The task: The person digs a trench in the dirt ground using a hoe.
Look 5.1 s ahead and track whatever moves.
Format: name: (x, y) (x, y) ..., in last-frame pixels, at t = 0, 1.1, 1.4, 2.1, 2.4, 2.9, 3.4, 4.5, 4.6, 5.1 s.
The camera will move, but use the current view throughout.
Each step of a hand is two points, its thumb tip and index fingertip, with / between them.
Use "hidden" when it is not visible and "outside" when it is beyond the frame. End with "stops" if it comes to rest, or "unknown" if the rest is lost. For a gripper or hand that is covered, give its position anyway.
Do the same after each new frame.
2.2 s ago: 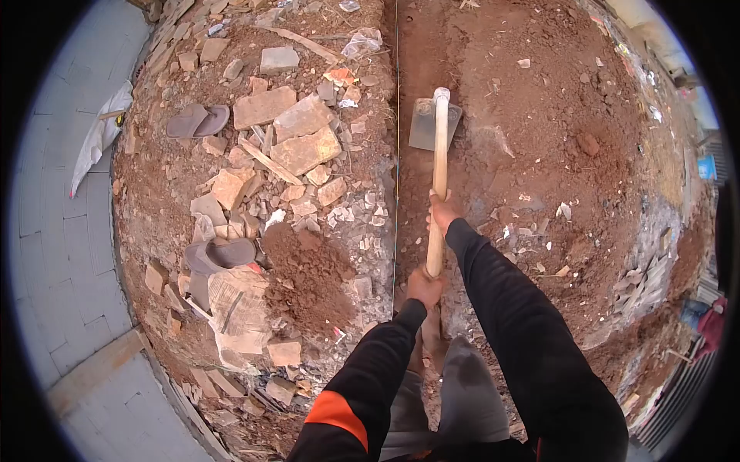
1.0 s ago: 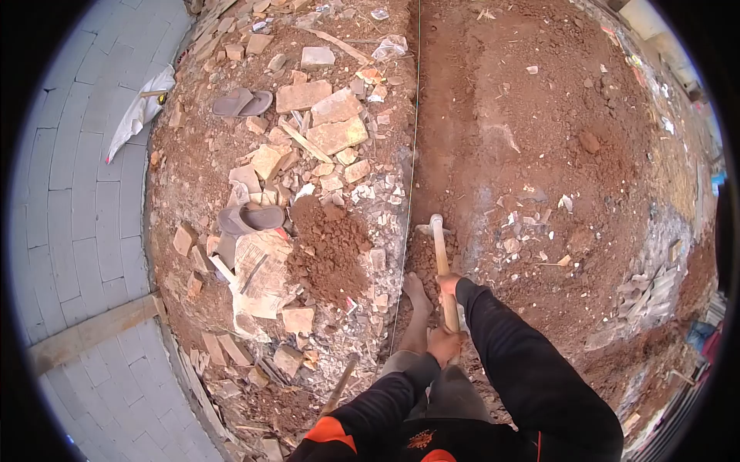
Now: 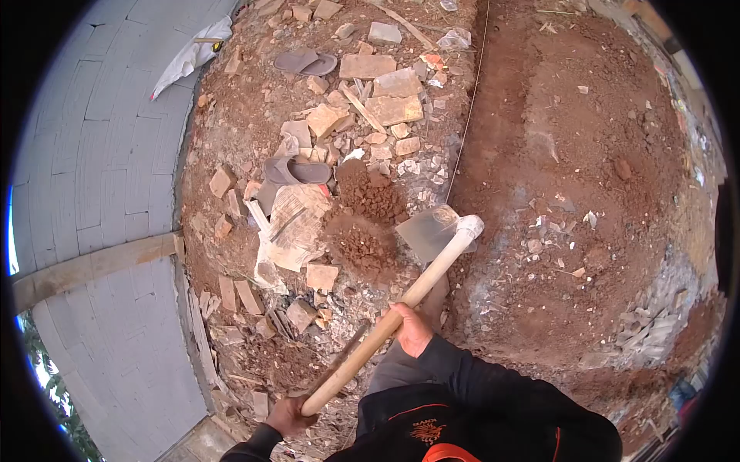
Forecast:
hoe with wooden handle: (407, 300) (531, 145) (491, 214) (487, 213) (501, 171) (524, 174) (481, 234) (482, 234) (490, 217) (470, 236)
left hand: (319, 417)/(312, 405) (481, 246)/(477, 239) (464, 313)/(459, 306) (469, 330)/(463, 325) (469, 266)/(465, 260) (473, 277)/(468, 270) (465, 341)/(459, 333) (460, 337)/(453, 330) (468, 318)/(461, 311) (460, 317)/(457, 317)
right hand: (392, 302)/(391, 304) (506, 175)/(506, 183) (478, 239)/(478, 245) (472, 255)/(475, 261) (483, 196)/(485, 203) (496, 208)/(497, 215) (469, 272)/(471, 277) (471, 265)/(470, 272) (479, 245)/(478, 253) (463, 250)/(463, 260)

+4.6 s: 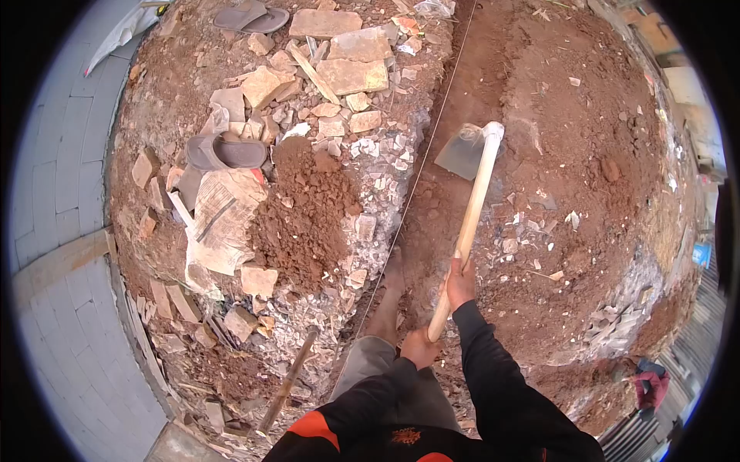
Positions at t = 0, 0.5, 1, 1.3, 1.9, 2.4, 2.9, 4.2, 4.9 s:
hoe with wooden handle: (472, 217) (442, 238) (423, 288) (432, 352) (325, 432) (523, 239) (464, 278) (402, 314) (397, 381)
left hand: (443, 341)/(433, 331) (430, 335)/(426, 334) (433, 371)/(429, 366) (437, 421)/(434, 416) outside (444, 344)/(438, 330) (416, 385)/(410, 372) (403, 396)/(394, 392) (397, 453)/(394, 447)
right hand: (458, 253)/(455, 261) (434, 255)/(431, 265) (415, 283)/(416, 289) (429, 321)/(426, 320) (304, 432)/(302, 426) (490, 267)/(493, 267) (442, 314)/(442, 314) (396, 315)/(398, 320) (396, 346)/(396, 344)

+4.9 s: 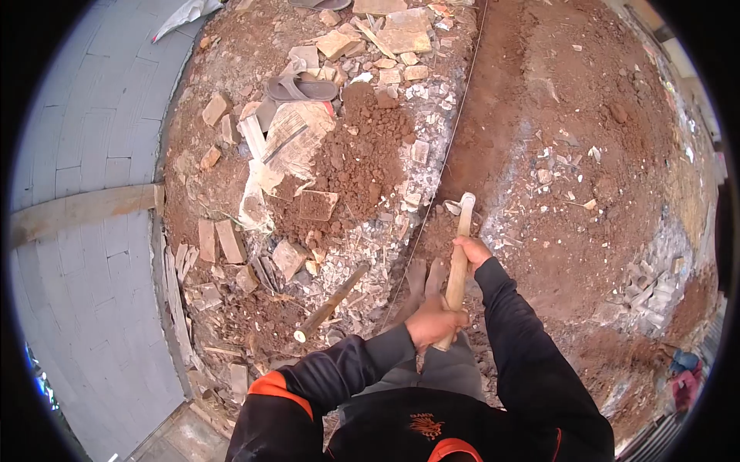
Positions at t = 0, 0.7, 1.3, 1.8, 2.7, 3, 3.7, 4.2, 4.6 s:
hoe with wooden handle: (460, 254) (348, 298) (485, 173) (443, 254) (431, 314) (304, 342) (456, 232) (423, 300) (434, 318)
left hand: (470, 319)/(465, 316) (238, 429)/(234, 406) (459, 272)/(455, 265) (433, 346)/(427, 339) (399, 399)/(399, 385) (206, 446)/(200, 430) (442, 323)/(441, 317) (419, 377)/(415, 376) (432, 378)/(430, 377)
right hand: (454, 239)/(453, 241) (370, 265)/(365, 268) (477, 178)/(479, 185) (435, 262)/(441, 265) (458, 255)/(452, 260) (306, 328)/(298, 329) (450, 236)/(454, 238) (416, 301)/(424, 305) (426, 306)/(429, 308)

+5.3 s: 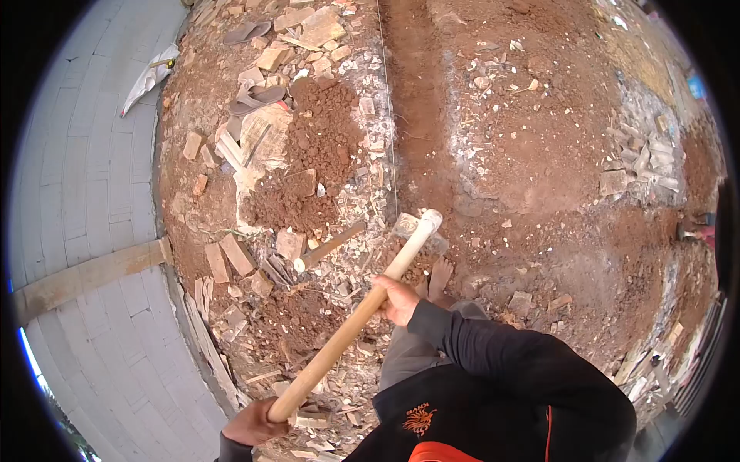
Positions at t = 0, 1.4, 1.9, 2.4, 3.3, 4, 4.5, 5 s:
hoe with wooden handle: (372, 300) (502, 420) (524, 409) (660, 351) (603, 279) (588, 280) (541, 276) (508, 270)
right hand: (373, 275)/(371, 285) (481, 441)/(488, 434) (497, 428)/(506, 420) (663, 340)/(662, 343) (601, 261)/(595, 263) (581, 265)/(577, 269) (539, 269)/(534, 274) (509, 262)/(505, 266)

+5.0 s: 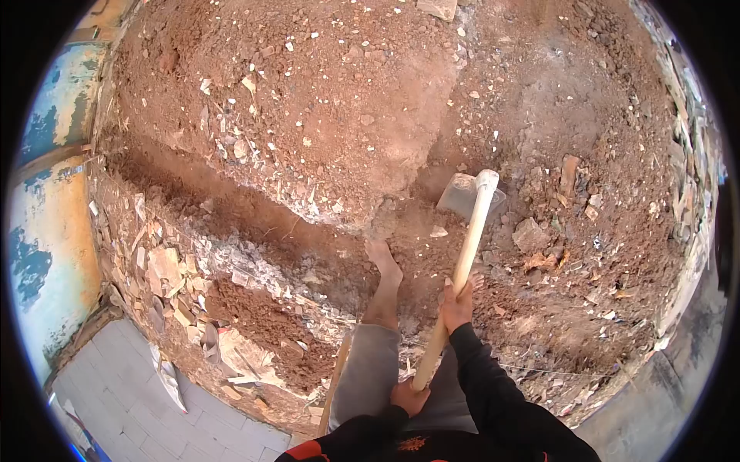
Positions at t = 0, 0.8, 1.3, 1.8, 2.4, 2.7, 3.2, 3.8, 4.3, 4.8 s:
hoe with wooden handle: (464, 266) (530, 209) (446, 266) (614, 159) (589, 166) (465, 222) (450, 220) (463, 235) (491, 174) (550, 169)
left hand: (430, 385)/(423, 381) (442, 347)/(433, 342) (429, 384)/(419, 379) (475, 259)/(468, 250) (458, 263)/(454, 251) (424, 352)/(416, 346) (421, 337)/(413, 332) (422, 358)/(413, 352) (441, 304)/(435, 301) (449, 300)/(440, 291)
right hand: (450, 269)/(455, 270) (495, 240)/(498, 242) (434, 275)/(439, 280) (545, 173)/(554, 172) (521, 181)/(523, 187) (445, 253)/(451, 254) (438, 235)/(449, 239) (443, 256)/(451, 259) (467, 195)/(478, 201) (506, 197)/(508, 202)

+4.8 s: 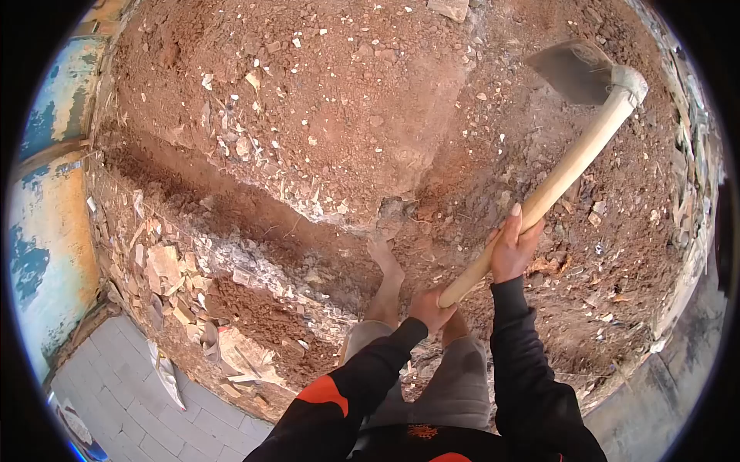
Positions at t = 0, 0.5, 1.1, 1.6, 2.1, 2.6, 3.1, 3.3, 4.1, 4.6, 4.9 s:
hoe with wooden handle: (560, 179) (495, 234) (450, 244) (501, 233) (443, 249) (548, 201) (442, 255) (443, 260) (438, 268) (604, 202) hidden
left hand: (455, 304)/(446, 295) (436, 370)/(427, 364) (432, 355)/(423, 349) (444, 378)/(435, 372) (418, 359)/(410, 352) (456, 349)/(446, 340) (425, 365)/(416, 359) (422, 378)/(411, 373) (413, 377)/(404, 368) (496, 359)/(485, 350) (579, 177)/(568, 165)
right hand: (517, 207)/(518, 212) (469, 268)/(472, 270) (436, 248)/(441, 255) (475, 276)/(479, 277) (428, 261)/(431, 267) (504, 251)/(506, 253) (427, 268)/(432, 270) (427, 274)/(433, 280) (426, 281)/(428, 288) (564, 267)/(567, 259) (690, 100)/(677, 106)

